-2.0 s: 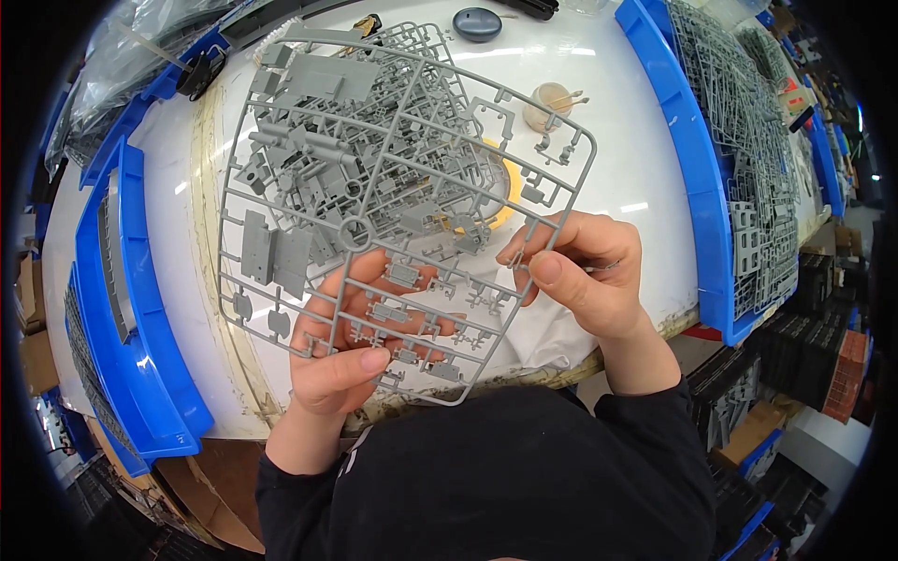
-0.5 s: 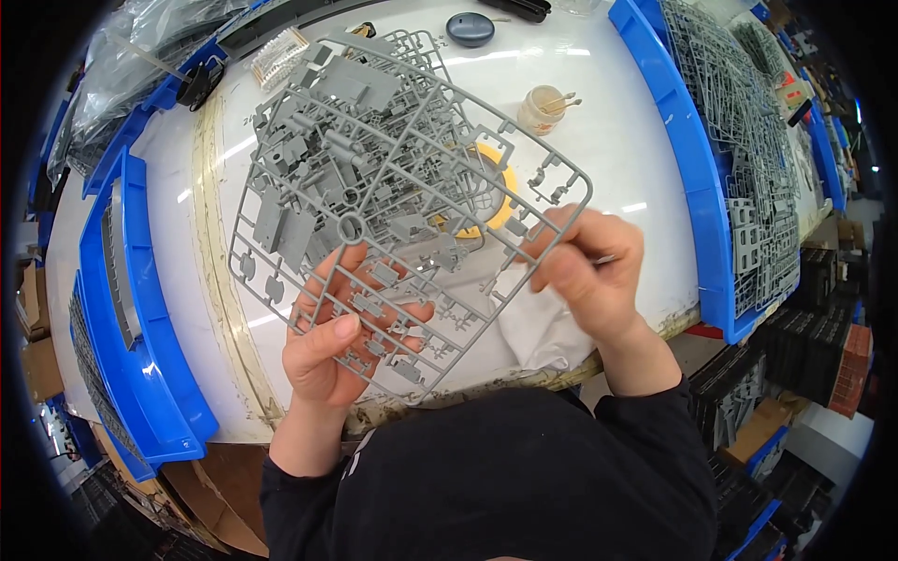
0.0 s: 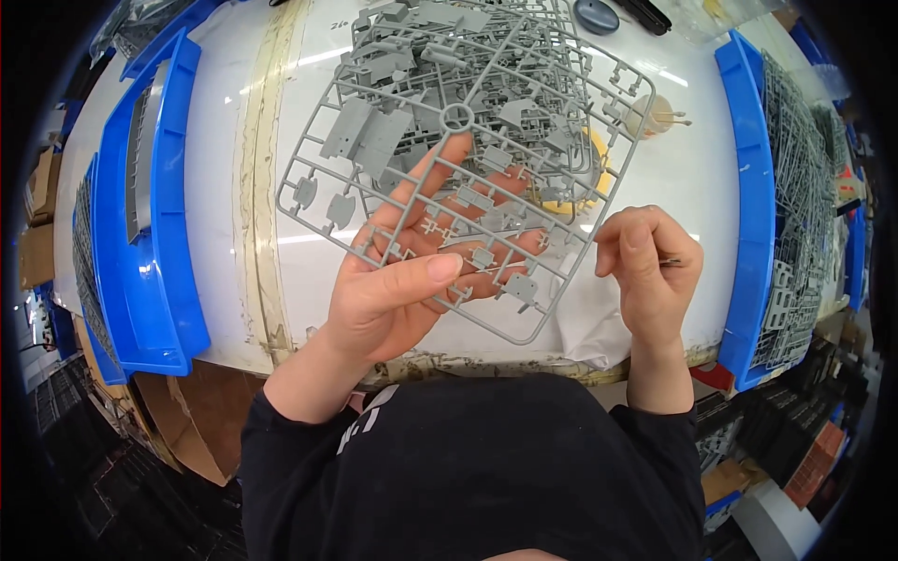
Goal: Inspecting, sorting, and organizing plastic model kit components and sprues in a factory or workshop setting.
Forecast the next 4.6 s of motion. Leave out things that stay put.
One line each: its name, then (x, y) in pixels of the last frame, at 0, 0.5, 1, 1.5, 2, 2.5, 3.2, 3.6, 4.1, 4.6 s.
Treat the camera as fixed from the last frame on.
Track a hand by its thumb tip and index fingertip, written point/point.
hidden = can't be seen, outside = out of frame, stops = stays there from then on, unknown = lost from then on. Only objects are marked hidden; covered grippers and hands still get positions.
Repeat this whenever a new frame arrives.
gray plastic model sprue: (456, 118) (434, 111) (445, 120) (451, 123) (457, 126) (459, 128) (482, 139) (423, 112) (375, 142) (371, 137)
slim metal hobby knife: (665, 262) (572, 277) (553, 275) (551, 280) (548, 282) (547, 286) hidden hidden (574, 306) (625, 296)
left hand: (462, 264)/(467, 142) (461, 261)/(448, 135) (461, 264)/(450, 140) unknown
right hand: (624, 222)/(601, 235) (549, 264)/(545, 248) (551, 276)/(537, 277) (545, 287)/(524, 280) (544, 290)/(521, 279) (540, 295)/(516, 280) (546, 332)/(530, 326) (548, 282)/(543, 258) (537, 276)/(541, 274) (555, 281)/(567, 280)

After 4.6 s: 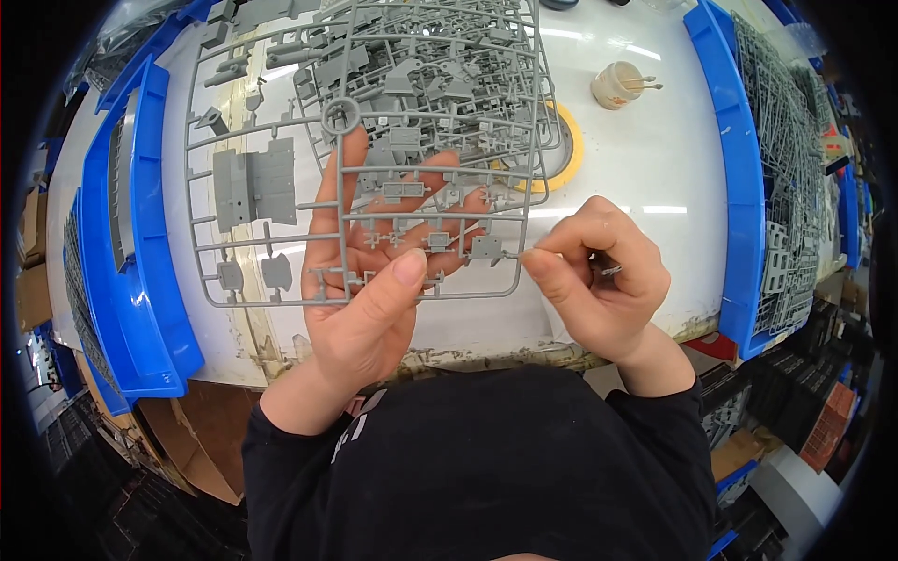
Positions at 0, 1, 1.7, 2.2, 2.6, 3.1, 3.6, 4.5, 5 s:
gray plastic model sprue: (319, 137) (313, 130) (297, 130) (355, 172) (371, 171) (411, 166) (337, 148) (310, 140) (316, 128)
slim metal hobby knife: (606, 269) (575, 261) (550, 249) (575, 251) (575, 249) (560, 262) (528, 236) (596, 244) (545, 277)
right hand: (529, 262)/(541, 258) (522, 253)/(514, 250) (507, 264)/(522, 238) (497, 247)/(538, 238) (492, 245)/(537, 239) (490, 266)/(531, 265) (491, 251)/(515, 256) (506, 229)/(545, 246) (489, 316)/(529, 310)

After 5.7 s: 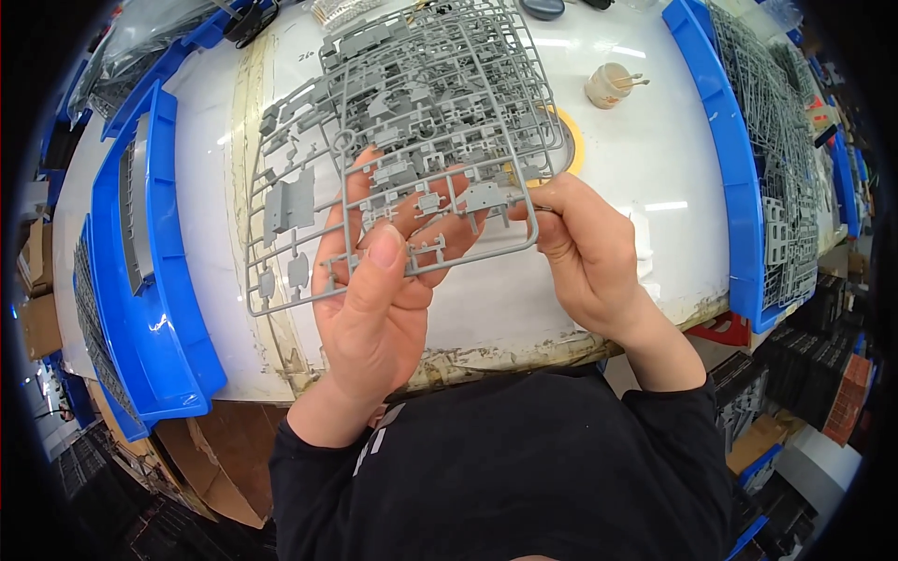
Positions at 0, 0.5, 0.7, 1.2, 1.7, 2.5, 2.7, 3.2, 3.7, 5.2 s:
gray plastic model sprue: (345, 143) (361, 144) (366, 141) stops
slim metal hobby knife: (533, 208) (514, 225) (506, 232) (486, 251) (492, 254) (494, 264) hidden hidden hidden hidden
left hand: (380, 237)/(380, 159) (394, 245)/(384, 161) (398, 249)/(388, 164) (391, 244)/(395, 164) (407, 244)/(394, 159) stops
right hand: (516, 221)/(518, 211) (464, 272)/(462, 231) (461, 281)/(453, 225) (457, 281)/(451, 230) (455, 280)/(450, 229) (452, 273)/(462, 238) (472, 283)/(495, 246) (473, 287)/(509, 237) (465, 271)/(503, 245) (466, 266)/(506, 254)

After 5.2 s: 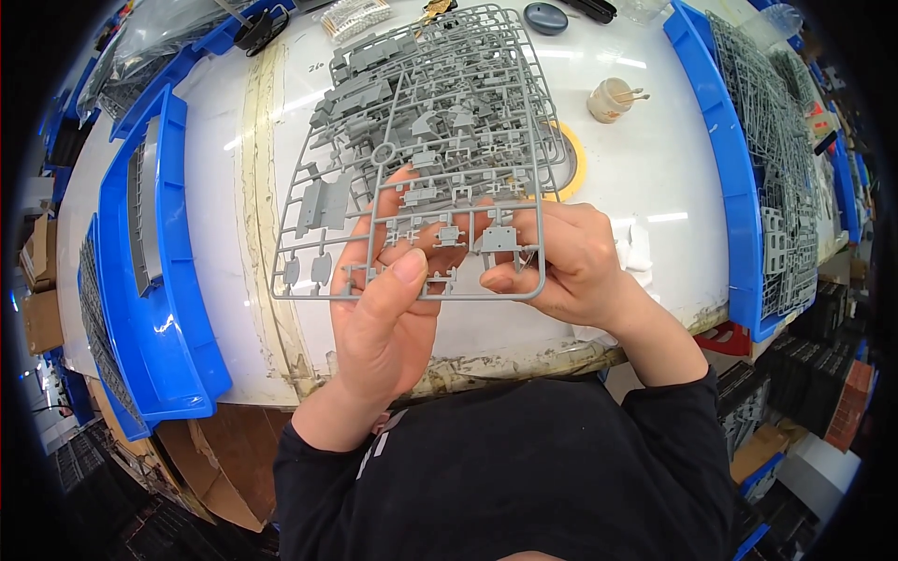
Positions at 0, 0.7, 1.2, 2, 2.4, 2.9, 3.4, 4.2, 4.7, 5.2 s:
gray plastic model sprue: (383, 154) (353, 151) (330, 151) (406, 74) (320, 152) (294, 163) (271, 186) (251, 246) (304, 162) (342, 140)
slim metal hobby knife: hidden (569, 231) (559, 231) (639, 254) (593, 230) (532, 254) (509, 243) (506, 240) (517, 243) (516, 249)
left hand: (417, 260)/(403, 176) (410, 249)/(383, 167) (379, 238)/(355, 164) (485, 265)/(506, 198) (415, 227)/(407, 154) (436, 246)/(393, 164) (442, 269)/(381, 177) (454, 287)/(406, 209) (447, 287)/(407, 183) (439, 269)/(422, 177)
right hand: (472, 276)/(510, 265) (499, 267)/(523, 257) (505, 261)/(508, 243) (597, 221)/(589, 205) (536, 231)/(526, 210) (522, 254)/(497, 206) (515, 259)/(488, 216) (514, 259)/(483, 224) (524, 256)/(494, 217) (523, 264)/(492, 228)

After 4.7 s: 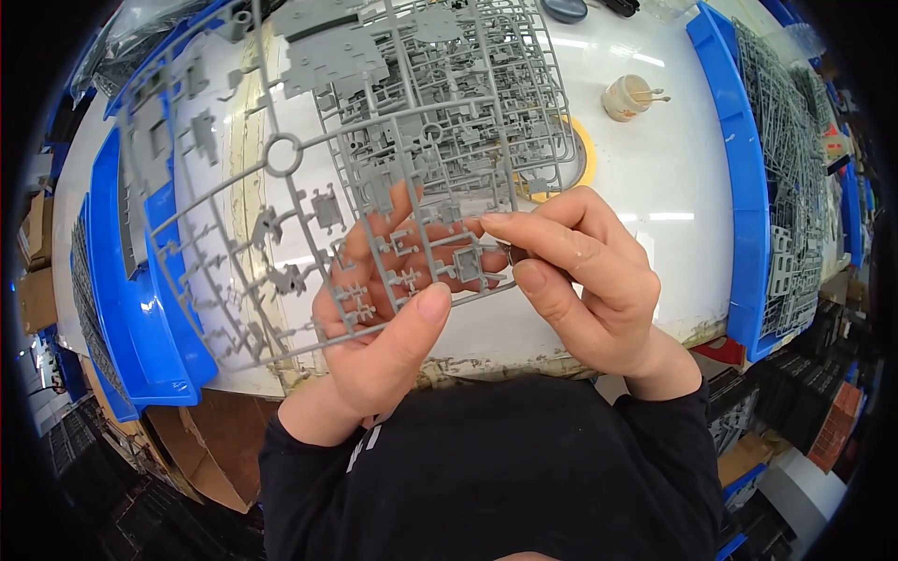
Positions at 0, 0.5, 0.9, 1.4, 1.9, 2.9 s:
gray plastic model sprue: (282, 154) (325, 129) (331, 124) (330, 123) (305, 122) (524, 327)
slim metal hobby knife: (516, 254) (514, 260) (513, 257) (527, 243) (541, 229) hidden
left hand: (436, 298)/(397, 179) (428, 280)/(415, 172) (428, 276)/(417, 173) (430, 277)/(418, 174) (436, 271)/(415, 167) (464, 279)/(468, 243)

